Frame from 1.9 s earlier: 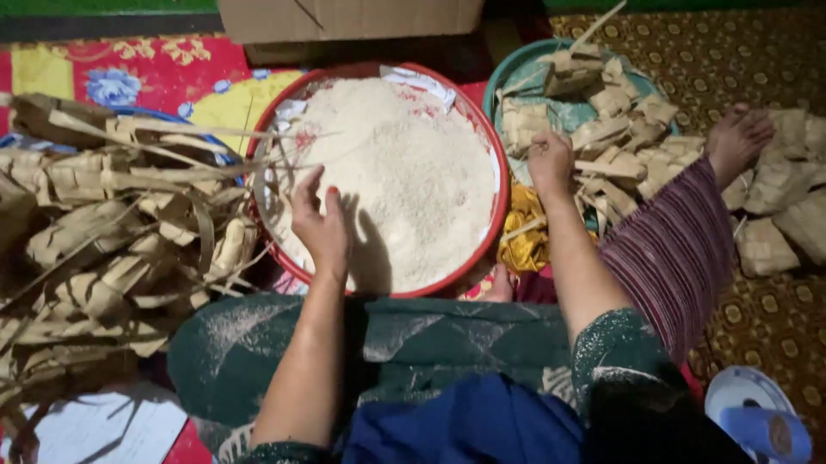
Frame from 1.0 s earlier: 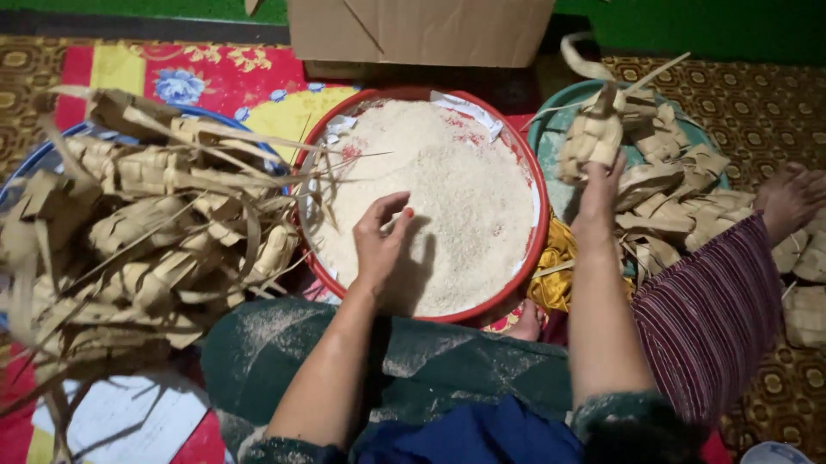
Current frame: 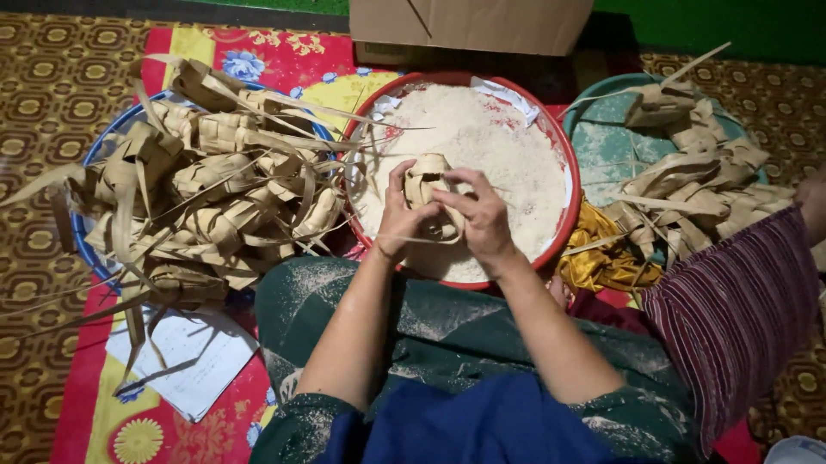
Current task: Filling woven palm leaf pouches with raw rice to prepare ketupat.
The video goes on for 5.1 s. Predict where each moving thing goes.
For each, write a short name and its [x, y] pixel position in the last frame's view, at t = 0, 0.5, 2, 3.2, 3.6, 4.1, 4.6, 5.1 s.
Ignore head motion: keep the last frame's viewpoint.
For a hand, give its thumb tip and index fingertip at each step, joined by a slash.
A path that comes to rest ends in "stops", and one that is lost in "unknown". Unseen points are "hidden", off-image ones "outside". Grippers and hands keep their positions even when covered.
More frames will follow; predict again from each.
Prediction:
left hand: [453, 210]/[422, 156] [447, 203]/[413, 165] [453, 196]/[417, 176] [457, 219]/[445, 172] stops
right hand: [435, 204]/[428, 193] [443, 184]/[432, 158] [438, 191]/[431, 164] [510, 146]/[493, 141] [504, 161]/[508, 154] [516, 142]/[499, 141] [502, 174]/[508, 174] [518, 130]/[498, 137]

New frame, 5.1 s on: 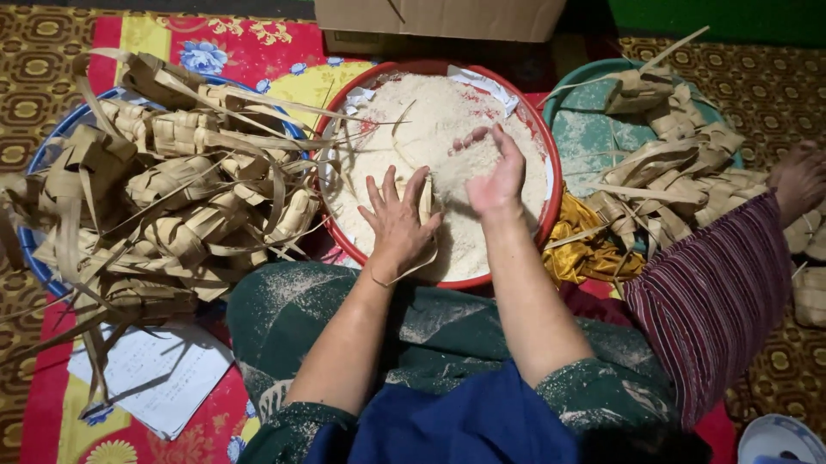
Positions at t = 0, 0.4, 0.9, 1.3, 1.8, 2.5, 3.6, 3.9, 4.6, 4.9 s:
right hand: [500, 125]/[479, 132] [484, 173]/[489, 172] [507, 122]/[479, 131] [485, 165]/[503, 168] [503, 130]/[480, 137] [487, 177]/[466, 176] [494, 146]/[474, 149] [487, 124]/[474, 128] [492, 135]/[477, 136] [490, 131]/[478, 129]

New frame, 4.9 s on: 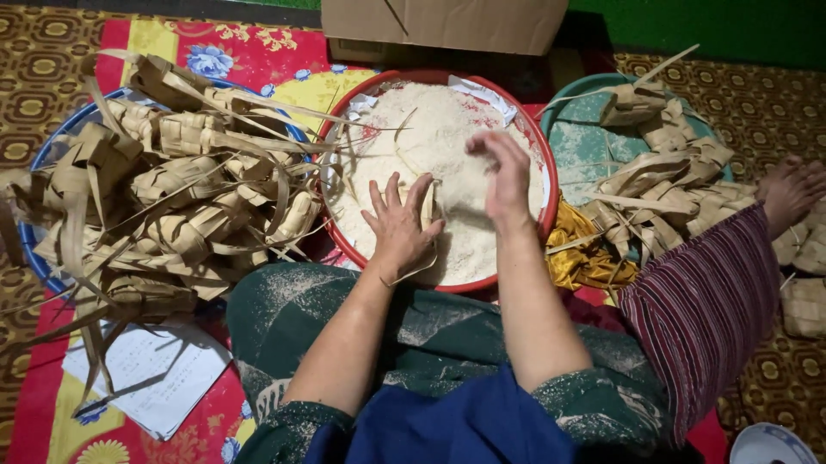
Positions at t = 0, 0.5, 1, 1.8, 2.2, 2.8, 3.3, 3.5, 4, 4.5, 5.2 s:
left hand: [445, 225]/[431, 177] [443, 226]/[430, 177] [443, 225]/[429, 177] [443, 226]/[430, 179] [445, 227]/[431, 178] [445, 227]/[430, 179] [442, 226]/[429, 176] [442, 227]/[429, 178] [442, 227]/[430, 179] [440, 227]/[428, 179] [424, 224]/[404, 169]
right hand: [492, 138]/[480, 136] [482, 179]/[465, 177] [476, 150]/[472, 148] [495, 129]/[483, 126] [469, 193]/[461, 193] [498, 131]/[486, 127] [474, 177]/[463, 172] [485, 142]/[475, 139] [451, 195]/[462, 183] [468, 144]/[459, 135] [413, 202]/[407, 178]

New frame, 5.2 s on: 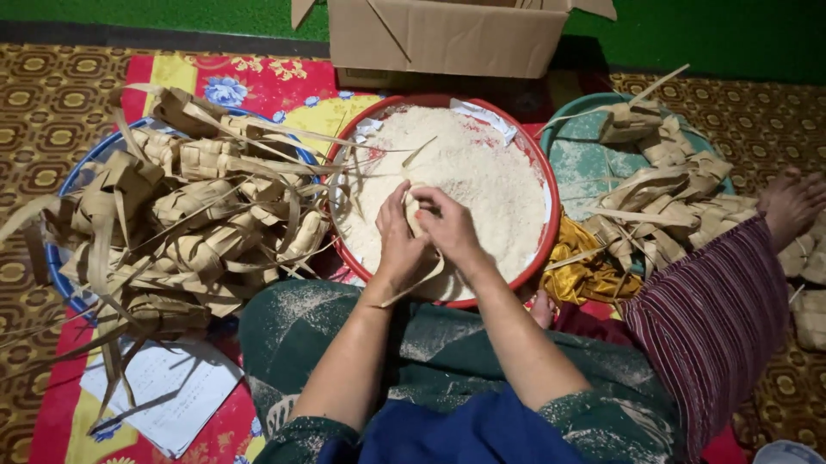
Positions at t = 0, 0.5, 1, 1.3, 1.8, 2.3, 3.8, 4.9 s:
left hand: [430, 236]/[409, 183] [449, 235]/[440, 190] [450, 242]/[437, 190] stops
right hand: [418, 215]/[411, 192] [471, 204]/[486, 197] [495, 180]/[481, 174] [503, 133]/[488, 132] [468, 204]/[468, 201] [503, 135]/[486, 135] [481, 181]/[481, 173] [486, 180]/[488, 173]

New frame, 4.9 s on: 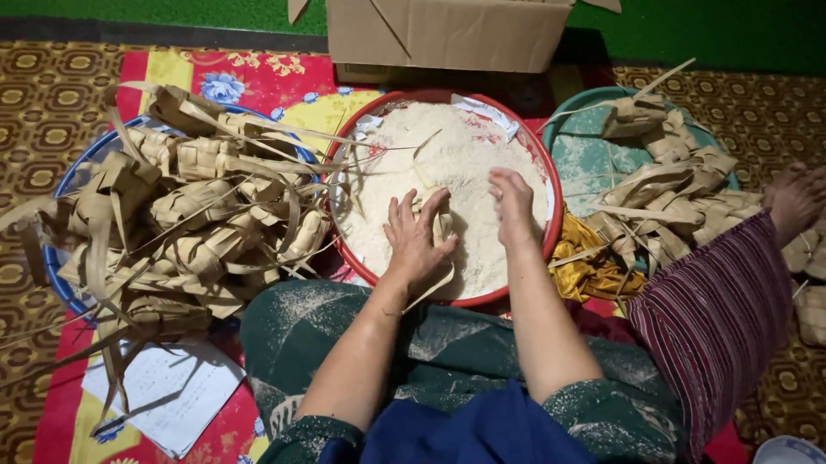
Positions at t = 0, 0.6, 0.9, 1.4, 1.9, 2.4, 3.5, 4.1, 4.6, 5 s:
right hand: [493, 175]/[495, 168] [487, 182]/[479, 180] [482, 166]/[475, 164] [474, 230]/[482, 210] [476, 238]/[485, 223] [493, 240]/[501, 222] [490, 289]/[517, 275] [493, 237]/[508, 214] [491, 241]/[498, 228] [492, 241]/[496, 230]

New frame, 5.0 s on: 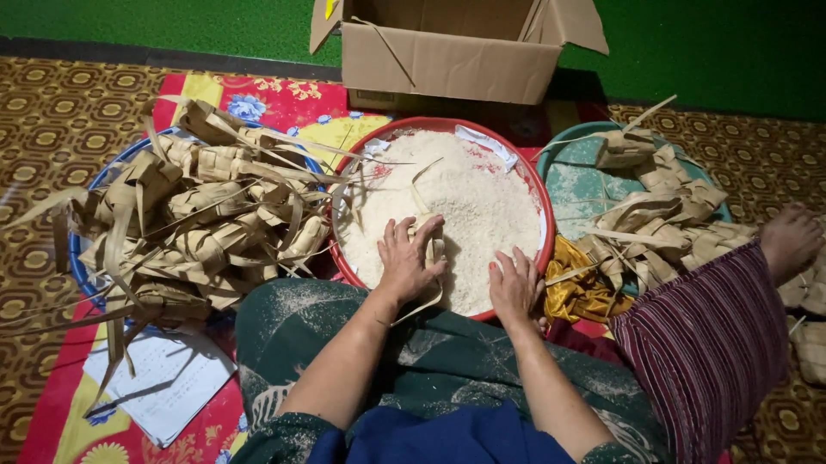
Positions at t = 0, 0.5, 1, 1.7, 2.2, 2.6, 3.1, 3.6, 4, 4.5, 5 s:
right hand: [490, 265]/[495, 255] [490, 264]/[494, 255] [492, 263]/[496, 255] [493, 263]/[497, 255] [492, 266]/[497, 256] [493, 267]/[497, 256] [492, 266]/[498, 255] [492, 264]/[499, 252] [470, 247]/[497, 238] [493, 202]/[487, 195] [522, 184]/[518, 185]

